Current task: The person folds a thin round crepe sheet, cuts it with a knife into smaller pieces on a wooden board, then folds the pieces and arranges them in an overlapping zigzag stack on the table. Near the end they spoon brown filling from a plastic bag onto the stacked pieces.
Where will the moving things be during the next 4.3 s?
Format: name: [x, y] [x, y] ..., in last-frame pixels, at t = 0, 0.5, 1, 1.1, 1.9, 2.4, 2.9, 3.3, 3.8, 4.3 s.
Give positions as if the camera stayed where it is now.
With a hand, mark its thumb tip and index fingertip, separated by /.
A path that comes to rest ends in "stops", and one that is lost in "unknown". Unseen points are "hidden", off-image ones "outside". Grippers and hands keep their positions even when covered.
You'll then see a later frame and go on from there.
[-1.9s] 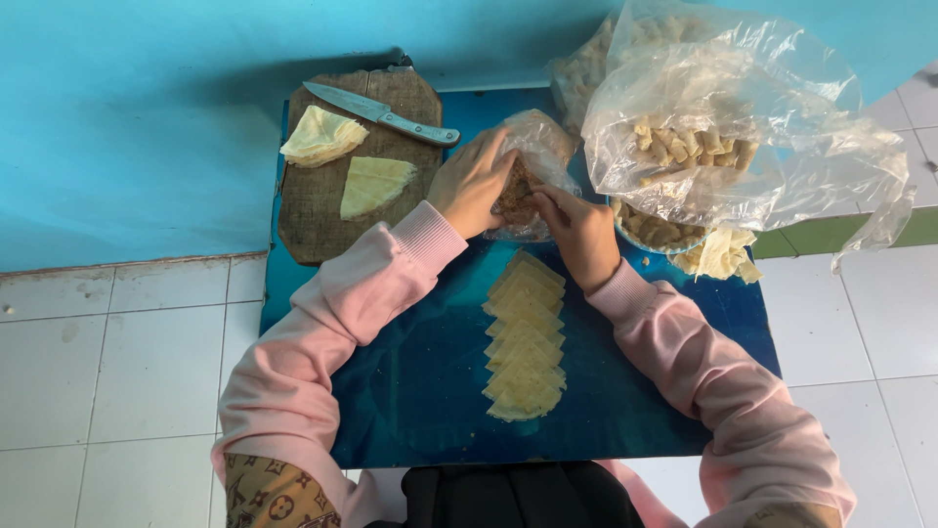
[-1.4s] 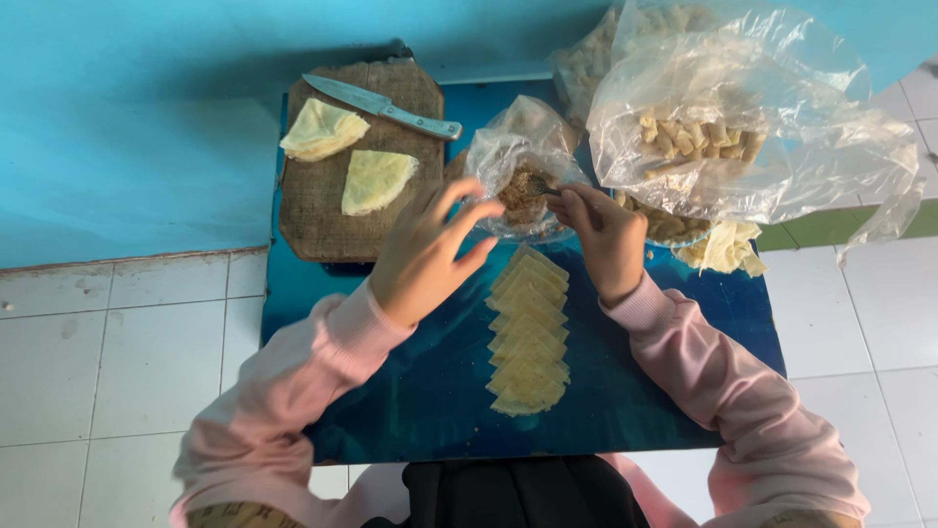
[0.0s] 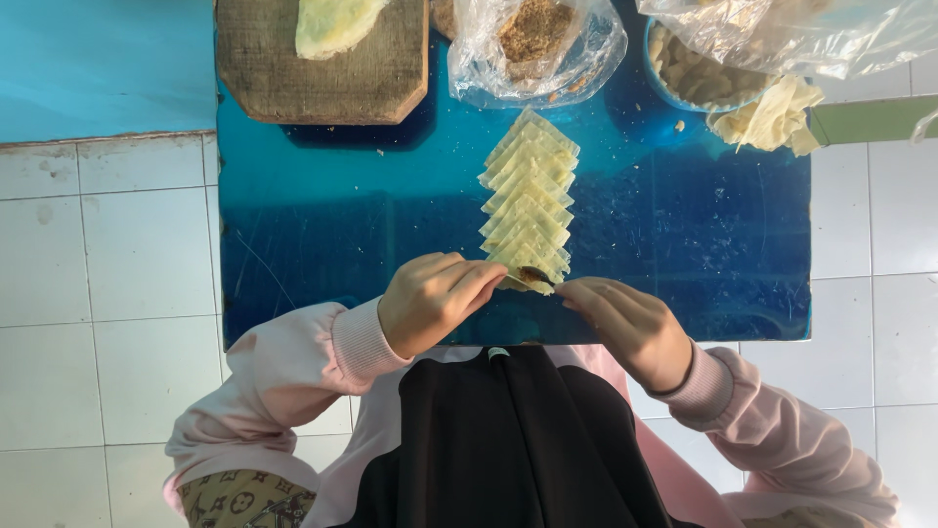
small dark spoon: [542, 279] [545, 285] [542, 285] [544, 281] [569, 57] [546, 50] [537, 52] [563, 80] [560, 263] [542, 277]
right hand: [576, 311]/[569, 284] [575, 319]/[566, 293] [574, 319]/[566, 297] [575, 310]/[569, 291] [588, 78]/[590, 58] [567, 53]/[564, 36] [562, 42]/[555, 33] [608, 78]/[597, 70] [596, 274]/[592, 262] [571, 308]/[562, 287]

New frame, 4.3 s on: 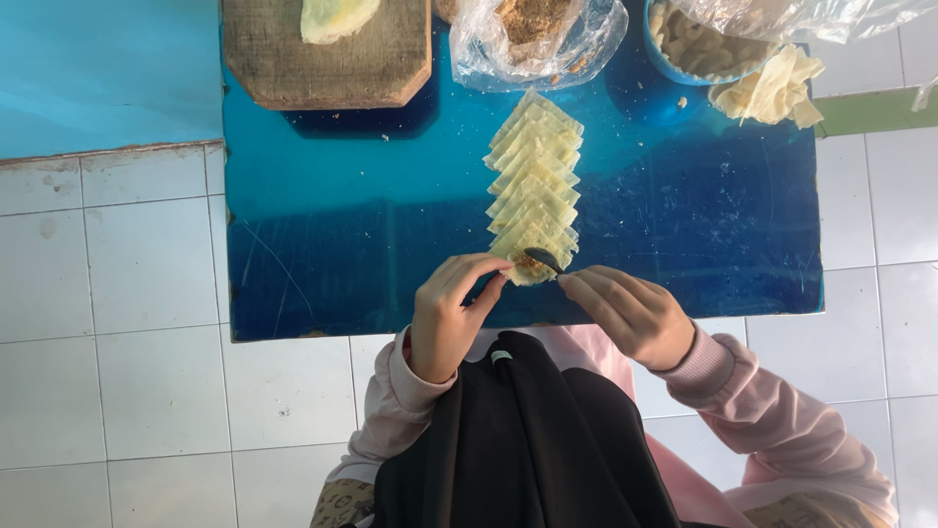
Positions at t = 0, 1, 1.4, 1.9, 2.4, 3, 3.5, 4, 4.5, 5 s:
small dark spoon: [550, 263] [546, 275] [589, 152] [545, 30] [551, 43] stops
left hand: [503, 277]/[504, 261] [503, 279]/[503, 262] [505, 275]/[505, 258] [515, 278]/[514, 259] [516, 288]/[527, 265] [515, 304]/[537, 272] [517, 305]/[537, 273] [514, 301]/[535, 268] [512, 298]/[534, 271] [521, 304]/[530, 273]
right hand: [579, 294]/[570, 271] [578, 307]/[561, 291] [633, 199]/[617, 186] [563, 96]/[558, 39] [576, 288]/[579, 263] [569, 285]/[578, 259] [561, 291]/[565, 271] [557, 291]/[558, 278] [584, 313]/[549, 295] [574, 299]/[553, 283]

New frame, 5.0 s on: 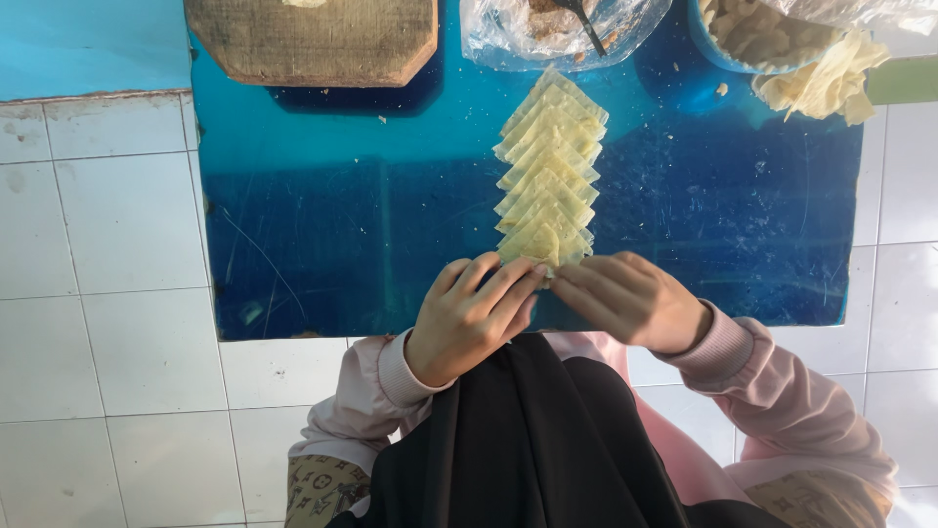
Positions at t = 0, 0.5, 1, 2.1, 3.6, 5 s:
left hand: [525, 296]/[536, 266] [536, 276]/[534, 265] [521, 277]/[525, 263] [530, 272]/[522, 261] [538, 278]/[531, 262] [536, 264]/[531, 250]
right hand: [580, 292]/[560, 276] [564, 272]/[560, 259] [567, 284]/[555, 264] [559, 267]/[562, 248] [557, 279]/[554, 260] [557, 273]/[560, 247]

